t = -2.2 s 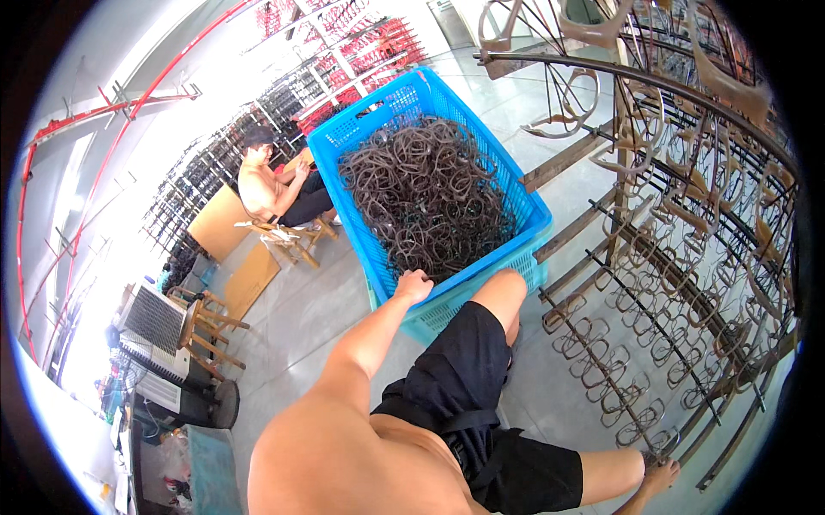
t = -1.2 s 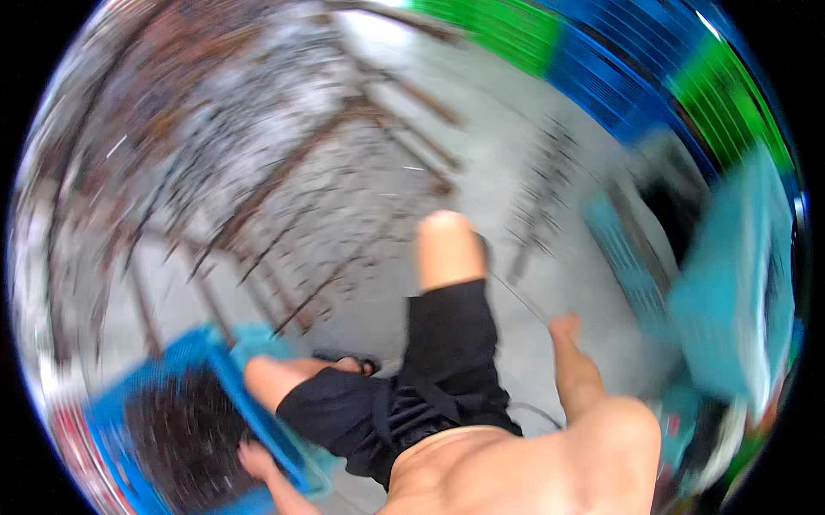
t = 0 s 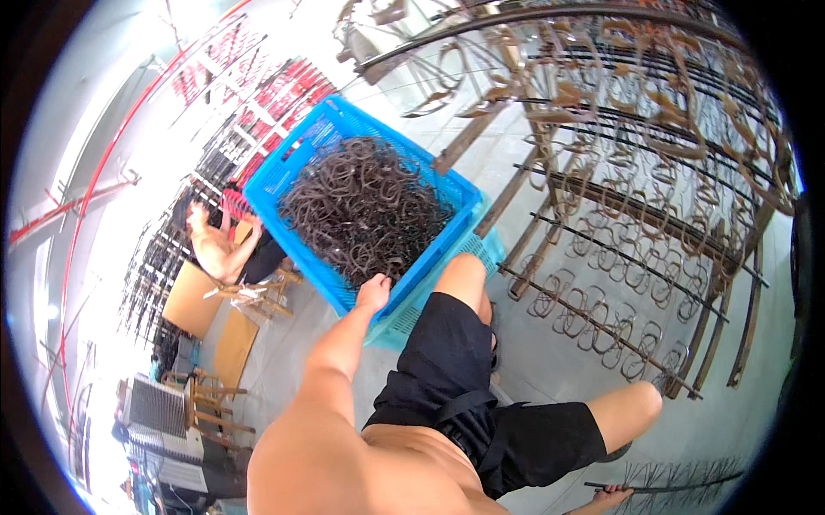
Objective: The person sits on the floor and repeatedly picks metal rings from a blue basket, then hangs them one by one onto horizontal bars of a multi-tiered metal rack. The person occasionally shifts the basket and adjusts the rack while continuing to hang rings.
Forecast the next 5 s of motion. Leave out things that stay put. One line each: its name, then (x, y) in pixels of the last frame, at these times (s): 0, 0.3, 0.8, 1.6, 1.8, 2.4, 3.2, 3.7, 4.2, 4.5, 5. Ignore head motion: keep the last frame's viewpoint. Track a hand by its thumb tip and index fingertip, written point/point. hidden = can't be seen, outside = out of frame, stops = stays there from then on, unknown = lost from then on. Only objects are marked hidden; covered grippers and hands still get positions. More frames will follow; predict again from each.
black metal rod with prongs: (670, 487) hidden hidden hidden hidden (663, 475) (629, 313) (631, 318) (627, 315) (632, 317) (654, 329)
left hand: (392, 277)/(388, 281) (400, 280)/(398, 281) (402, 284)/(401, 284) (481, 285)/(484, 281) (563, 365)/(554, 368) (662, 289)/(674, 312) (529, 243)/(533, 248) (523, 241)/(525, 247) (513, 234)/(516, 241) (521, 237)/(524, 243) (506, 258)/(504, 257)
right hand: (630, 492)/(623, 486) (642, 472)/(638, 469) (653, 451)/(651, 451) outside outside unknown

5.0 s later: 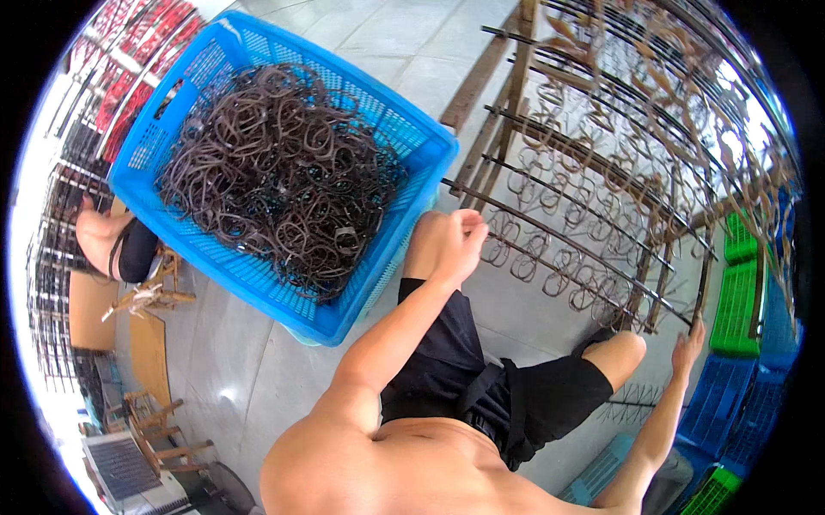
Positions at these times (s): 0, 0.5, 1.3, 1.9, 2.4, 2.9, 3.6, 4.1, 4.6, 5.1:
brown eyeglass frame: hidden hidden (575, 265) (705, 290) (709, 301) (699, 300) (710, 311) stops
brown eyeglass frame: hidden hidden (468, 267) (517, 314) (507, 298) (531, 305) (597, 344) (688, 290) (679, 279) (674, 280)
left hand: (478, 219)/(470, 217) (359, 248)/(349, 224) (454, 255)/(458, 241) (506, 282)/(507, 281) (498, 283)/(499, 280) (509, 286)/(514, 287) (579, 289)/(585, 299) (362, 205)/(348, 196) (348, 227)/(341, 222) (345, 208)/(338, 205)
right hand: (684, 334)/(699, 321) (563, 312)/(571, 296) (578, 288)/(580, 279) (703, 308)/(700, 302) (702, 317)/(698, 310) (696, 310)/(689, 307) (649, 334)/(661, 319) (687, 308)/(680, 304) (682, 302)/(677, 300) (674, 291)/(669, 289)

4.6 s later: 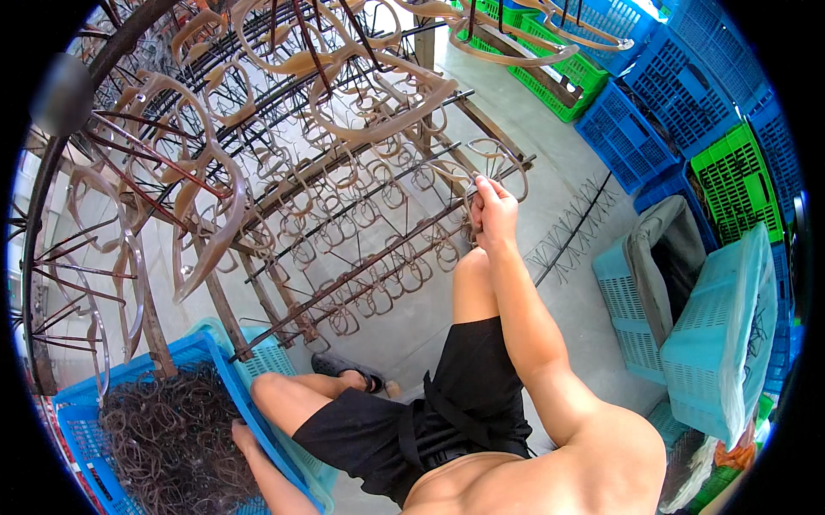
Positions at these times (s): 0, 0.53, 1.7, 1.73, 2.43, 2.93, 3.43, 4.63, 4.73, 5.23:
brown eyeglass frame: (456, 173) (450, 182) (462, 192) stops
brown eyeglass frame: hidden hidden (429, 259) (439, 240) (417, 194) (405, 200) (398, 199) (419, 213) stops
brown eyeglass frame: hidden hidden (371, 363) (370, 358) (381, 351) (383, 352) (382, 356) (368, 224) (370, 223) (359, 226)
left hand: (247, 417)/(242, 417) (223, 420)/(221, 420) (386, 380)/(365, 361) (384, 380)/(361, 360) (371, 375)/(366, 362) (371, 376)/(367, 364) (368, 374)/(364, 361) (250, 398)/(241, 399) (250, 398)/(243, 399) (229, 401)/(225, 398)
right hand: (485, 180)/(479, 186) (462, 189)/(459, 191) (429, 284)/(425, 270) (442, 261)/(437, 252) (440, 208)/(433, 219) (414, 218)/(410, 230) (416, 219)/(411, 220) (385, 245)/(380, 244) (387, 243)/(381, 243) (372, 244)/(367, 253)

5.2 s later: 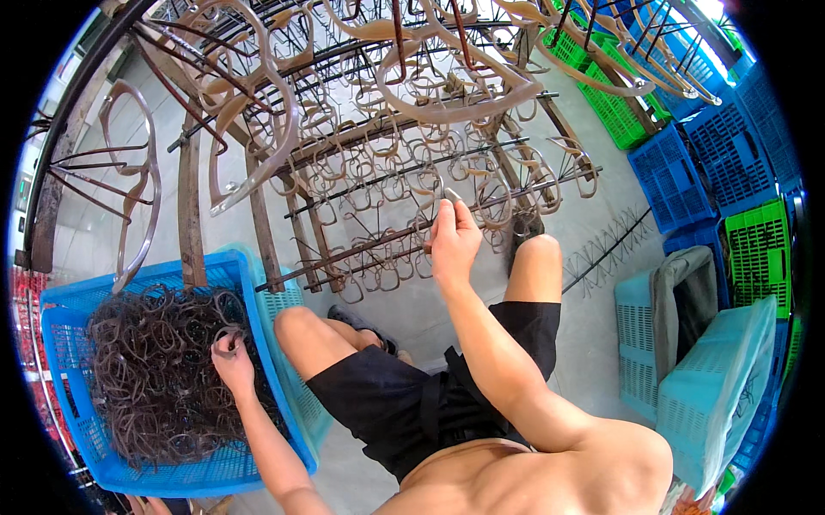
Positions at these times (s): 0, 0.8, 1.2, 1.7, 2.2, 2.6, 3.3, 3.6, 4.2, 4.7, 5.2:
brown eyeglass frame: (436, 184) (431, 191) (437, 189) (437, 210) stops
brown eyeglass frame: (229, 342) (235, 320) (226, 326) (294, 354) (309, 349) (311, 346) (379, 208) (383, 205) (373, 214) (388, 227) (388, 227)
brown eyeglass frame: hidden hidden hidden (301, 361) (318, 311) (320, 312) (358, 353) (362, 352) (363, 353) (342, 316) (337, 254)
left hand: (238, 340)/(234, 336) (238, 317)/(241, 316) (232, 329)/(231, 329) (290, 356)/(287, 351) (309, 343)/(320, 331) (295, 346)/(287, 321) (319, 337)/(340, 330) (338, 354)/(343, 331) (346, 362)/(344, 335) (327, 335)/(324, 316) (303, 273)/(296, 269)
right hand: (444, 205)/(436, 212) (440, 202)/(434, 206) (444, 200)/(441, 201) (312, 347)/(299, 311) (341, 325)/(335, 315) (352, 331)/(346, 322) (398, 213)/(390, 226) (402, 213)/(393, 226) (374, 223)/(370, 224) (385, 240)/(400, 225) (344, 249)/(341, 245)

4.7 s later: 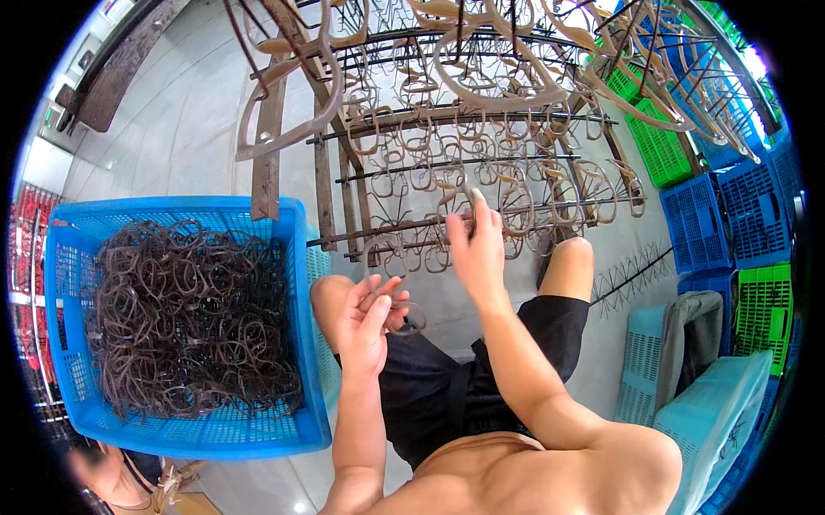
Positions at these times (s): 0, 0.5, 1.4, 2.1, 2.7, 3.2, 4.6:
brown eyeglass frame: (393, 286) (397, 223) (392, 207) (394, 203) (390, 207) (408, 250) hidden
left hand: (383, 300)/(381, 281) (367, 234)/(358, 229) (365, 218)/(369, 214) (375, 221)/(379, 215) (371, 223)/(378, 229) (340, 284)/(331, 281) (271, 333)/(248, 327)
right hand: (456, 216)/(470, 205) (413, 217)/(409, 213) (410, 221)/(410, 219) (409, 210)/(402, 223) (395, 221)/(396, 214) (422, 265)/(427, 259) (405, 232)/(412, 215)

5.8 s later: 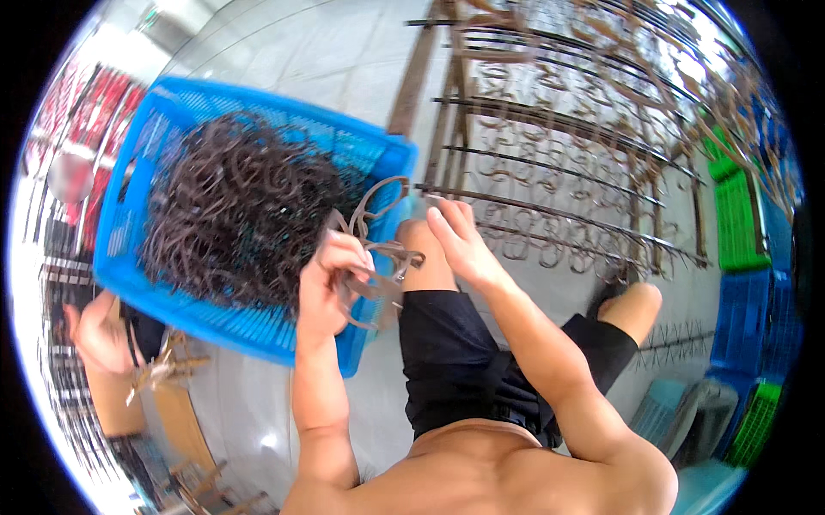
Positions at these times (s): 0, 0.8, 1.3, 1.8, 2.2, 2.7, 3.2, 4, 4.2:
brown eyeglass frame: (379, 212) (702, 254) (692, 242) (689, 241) (687, 240) (687, 240) (684, 242) (699, 252) (699, 252)
bunch of brown eyeglass frames: (374, 268) (559, 319) (576, 320) (575, 321) (572, 319) (569, 314) (580, 302) (605, 262) (606, 257)
left hand: (370, 279)/(363, 269) (547, 335)/(550, 311) (565, 323)/(572, 320) (566, 324)/(569, 322) (564, 322)/(567, 320) (561, 319)/(564, 316) (570, 311)/(573, 305) (595, 279)/(591, 275) (593, 278)/(591, 274)
right hand: (432, 216)/(439, 203) (704, 270)/(699, 270) (696, 256)/(691, 256) (697, 256)/(691, 258) (693, 255)/(687, 256) (688, 256)/(683, 254) (681, 252)/(676, 247) (615, 293)/(618, 278) (617, 282)/(633, 267)

